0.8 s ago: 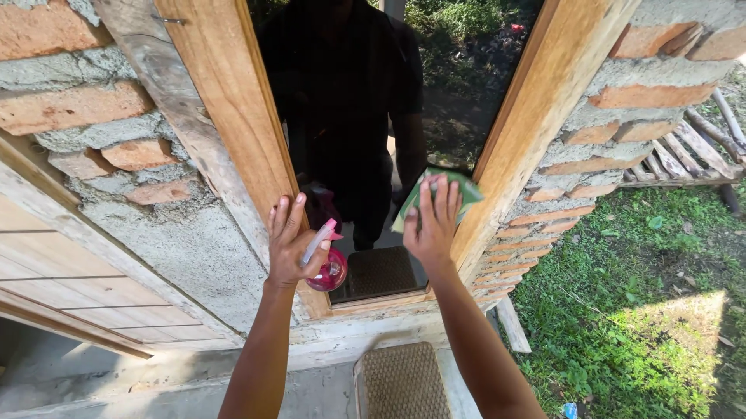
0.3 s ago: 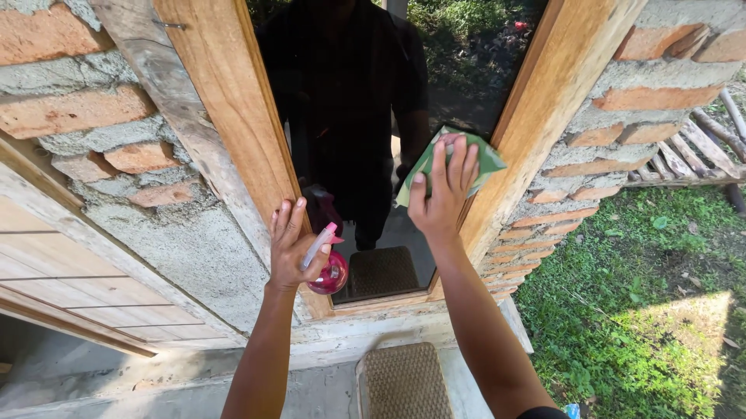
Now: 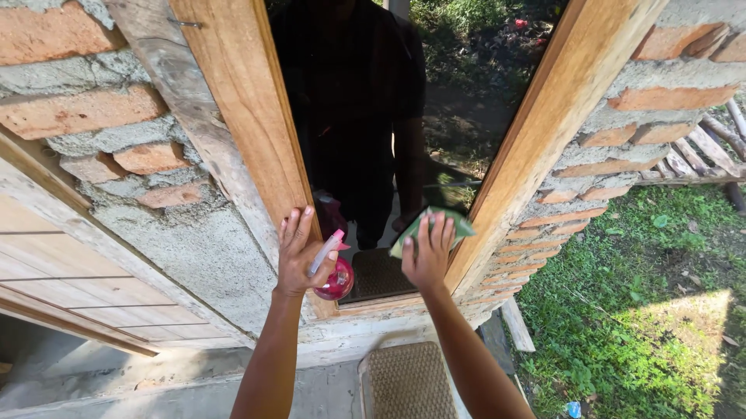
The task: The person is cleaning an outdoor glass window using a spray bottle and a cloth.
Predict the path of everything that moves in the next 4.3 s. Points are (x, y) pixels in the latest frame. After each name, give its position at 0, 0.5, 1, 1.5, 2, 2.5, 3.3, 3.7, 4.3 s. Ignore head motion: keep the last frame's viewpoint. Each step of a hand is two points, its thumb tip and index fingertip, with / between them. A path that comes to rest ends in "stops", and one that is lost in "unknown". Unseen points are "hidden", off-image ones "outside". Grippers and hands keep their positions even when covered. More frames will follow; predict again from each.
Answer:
pink spray bottle: (333, 270) (325, 276) (321, 279) (306, 292) (294, 289) (315, 272) (337, 271) (331, 262) (304, 270)
green cloth: (432, 228) (410, 200) (386, 189) (353, 190) (356, 219) (398, 170) (482, 157) (460, 188) (360, 188)
left hand: (331, 247)/(333, 242) (326, 251)/(333, 240) (324, 254)/(332, 244) (303, 261)/(308, 253) (283, 254)/(295, 241) (317, 237)/(323, 224) (329, 235)/(333, 223) (324, 228)/(325, 218) (313, 235)/(323, 218)
right hand: (410, 240)/(424, 216) (382, 211)/(394, 183) (356, 204)/(356, 175) (328, 204)/(315, 180) (333, 234)/(321, 212) (373, 189)/(360, 162) (449, 172)/(462, 137) (435, 201)/(443, 172) (338, 213)/(326, 174)

